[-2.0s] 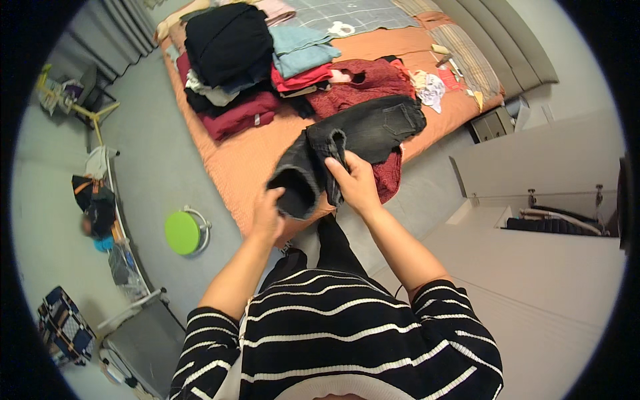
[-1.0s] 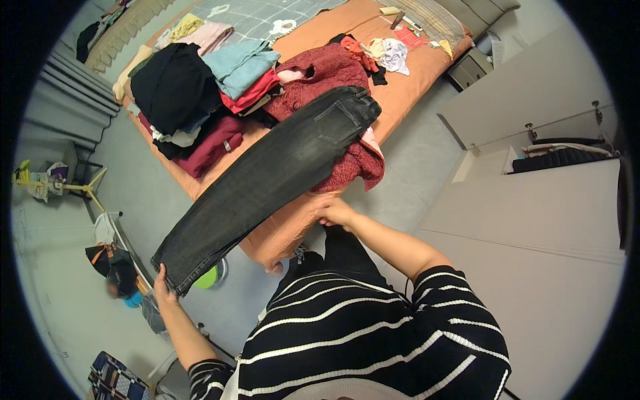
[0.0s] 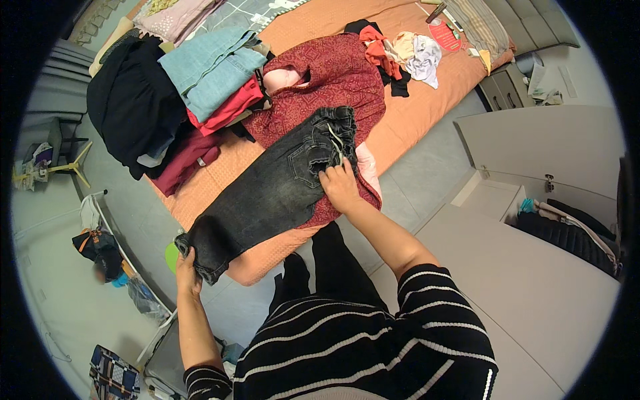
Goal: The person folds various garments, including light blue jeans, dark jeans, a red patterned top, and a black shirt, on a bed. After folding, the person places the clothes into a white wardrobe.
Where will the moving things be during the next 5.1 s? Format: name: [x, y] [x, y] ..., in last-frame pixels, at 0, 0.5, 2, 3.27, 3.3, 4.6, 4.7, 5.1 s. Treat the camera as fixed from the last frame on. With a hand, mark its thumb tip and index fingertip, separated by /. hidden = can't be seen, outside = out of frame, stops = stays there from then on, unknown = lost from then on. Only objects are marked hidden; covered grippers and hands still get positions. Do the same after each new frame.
dark gray jeans: [272, 190] [272, 193] [266, 197] [267, 200] [268, 200] [226, 238] [226, 234] [231, 237]
left hand: [192, 247]/[192, 239] [190, 251]/[191, 244] [240, 218]/[235, 216] [220, 230]/[203, 231] [221, 230]/[205, 231] [223, 246]/[202, 242] [235, 245]/[217, 234] [227, 248]/[210, 243]
right hand: [326, 180]/[324, 174] [353, 141]/[374, 125] [333, 158]/[333, 145] [339, 157]/[340, 146] [339, 157]/[340, 146] [236, 239]/[245, 218] [236, 250]/[232, 228] [246, 237]/[247, 219]

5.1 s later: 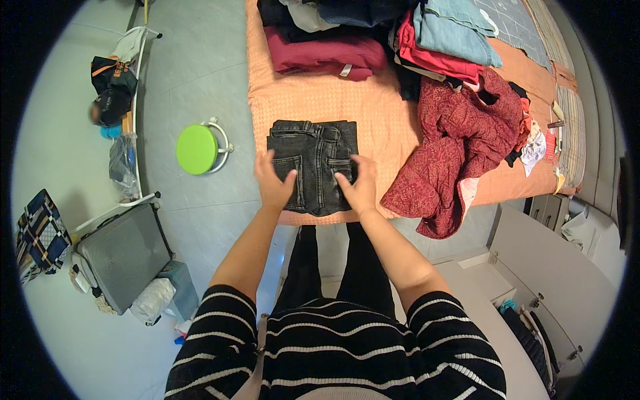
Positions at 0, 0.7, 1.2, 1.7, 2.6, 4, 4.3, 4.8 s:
dark gray jeans: [314, 165] [337, 212] [424, 213] [526, 45] [446, 17] [453, 16] stops
coral and white garment: [523, 125] [523, 125] [523, 125] [523, 125] [523, 125] [531, 141] [470, 172] [457, 177]
left hand: [296, 172]/[280, 154] [299, 188]/[295, 179] [360, 154]/[354, 146] [493, 11]/outside [444, 25]/outside [457, 150]/[448, 138] [498, 128]/[508, 160] [479, 136]/[476, 156]
right hand: [334, 178]/[348, 160] [378, 207]/[388, 199] [467, 206]/[481, 212] [540, 82]/[532, 66] [455, 31]/[464, 35] [532, 163]/[534, 157] [465, 257]/[466, 248] [510, 215]/[507, 207]

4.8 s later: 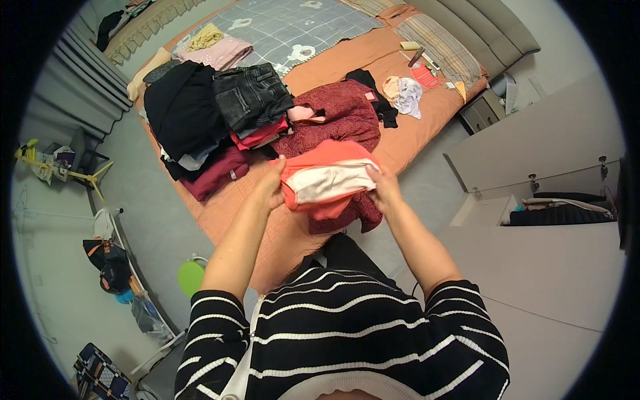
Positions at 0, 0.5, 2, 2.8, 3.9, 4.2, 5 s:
red patterned vest: [338, 122] [338, 122] [320, 177] [244, 253] [300, 232] [300, 224] [224, 263]
coral and white garment: [328, 180] [364, 159] [406, 110] stops
left hand: [287, 155]/[305, 163] [360, 134]/[374, 148] [283, 184]/[282, 177] [231, 250]/[220, 234] [277, 252]/[253, 236] [264, 231]/[245, 222] [226, 301]/[196, 305]
right hand: [366, 167]/[365, 164] [361, 184]/[368, 159] [367, 209]/[353, 184] [254, 173]/[235, 188] [308, 188]/[284, 187] [280, 193]/[237, 182] [118, 222]/[99, 232]

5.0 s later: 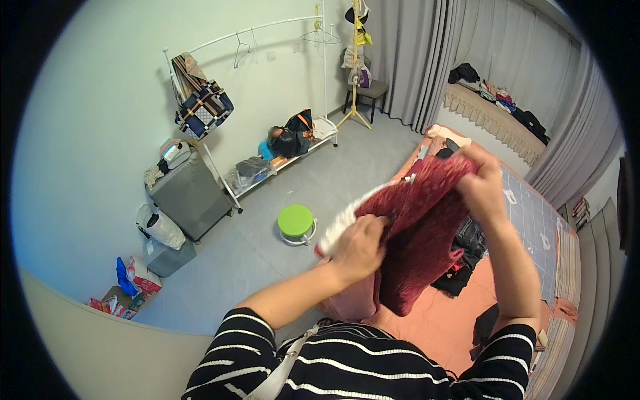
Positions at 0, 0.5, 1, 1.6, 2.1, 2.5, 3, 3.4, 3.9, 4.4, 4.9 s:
red patterned vest: [415, 235] [427, 232] [405, 253] [381, 294] [397, 286] [396, 298] [400, 300] [417, 242] [381, 217] [375, 212] [427, 298]
left hand: [381, 240]/[385, 218] [291, 184]/[299, 185] [371, 178]/[375, 181] [372, 308]/[366, 318] [364, 254]/[371, 265] [378, 284]/[380, 299] [364, 292]/[365, 295] [389, 168]/[386, 169] [355, 122]/[361, 126] [373, 121]/[378, 124] [437, 351]/[440, 352]
right hand: [460, 178]/[451, 167] [506, 186]/[495, 175] [508, 236]/[500, 232] [434, 299]/[434, 299] [449, 301]/[450, 287] [444, 318]/[445, 304] [453, 320]/[454, 315] [495, 238]/[492, 224] [465, 202]/[459, 197] [433, 165]/[431, 164] [486, 317]/[485, 317]

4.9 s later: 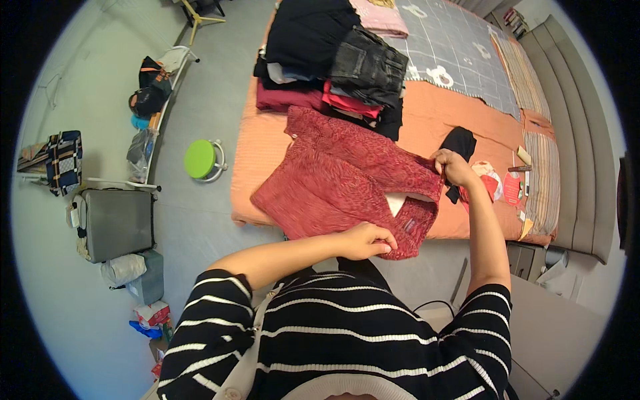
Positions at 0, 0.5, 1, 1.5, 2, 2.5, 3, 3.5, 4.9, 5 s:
red patterned vest: [345, 180] [354, 185] [349, 183] [354, 183] [352, 189] [350, 197] [348, 202] [356, 171] [354, 175] [339, 172]
left hand: [387, 249]/[393, 246] [349, 208]/[345, 196] [307, 144]/[293, 131] [303, 153]/[303, 153] [326, 191]/[325, 172] [287, 224]/[280, 219] [276, 221]/[285, 225] [295, 160]/[283, 156] [353, 202]/[354, 185] [351, 204]/[351, 188]
right hand: [440, 168]/[438, 169] [406, 206]/[409, 195] [397, 170]/[398, 174] [429, 183]/[426, 183] [361, 206]/[367, 189] [399, 239]/[395, 245] [430, 223]/[429, 222] [405, 183]/[414, 178] [368, 188]/[375, 176] [358, 191]/[362, 176]

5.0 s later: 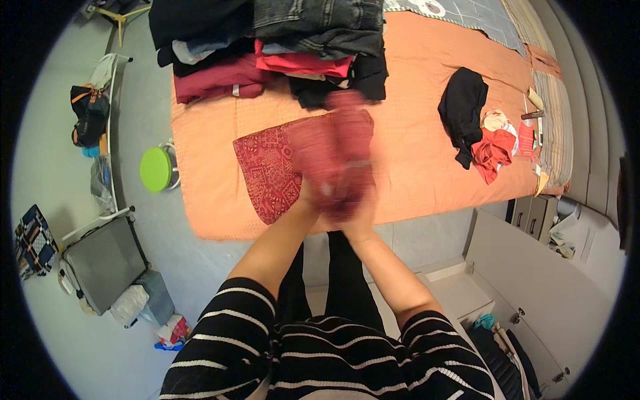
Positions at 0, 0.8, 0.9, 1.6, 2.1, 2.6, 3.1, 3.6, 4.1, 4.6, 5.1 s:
red patterned vest: [310, 162] [304, 163] [304, 163] [348, 179] [345, 143] outside stops
black shirt: [463, 108] [463, 108] [463, 108] [463, 108] [458, 104] [459, 150] [449, 179] [499, 202] [408, 174] [427, 216] [416, 169]
left hand: [336, 197]/[333, 173] [298, 180]/[286, 159] [296, 183]/[282, 159] [322, 204]/[330, 187] [304, 162]/[291, 157] [420, 127]/[443, 138] [426, 134]/[519, 97] [381, 161]/[395, 174] [410, 175]/[551, 197] [364, 116]/[522, 112] unknown
right hand: [341, 192]/[344, 170] [310, 187]/[322, 156] [310, 188]/[321, 157] [384, 187]/[381, 182] [461, 124]/[473, 126] [448, 223]/[450, 210] [476, 279]/[505, 259] unknown

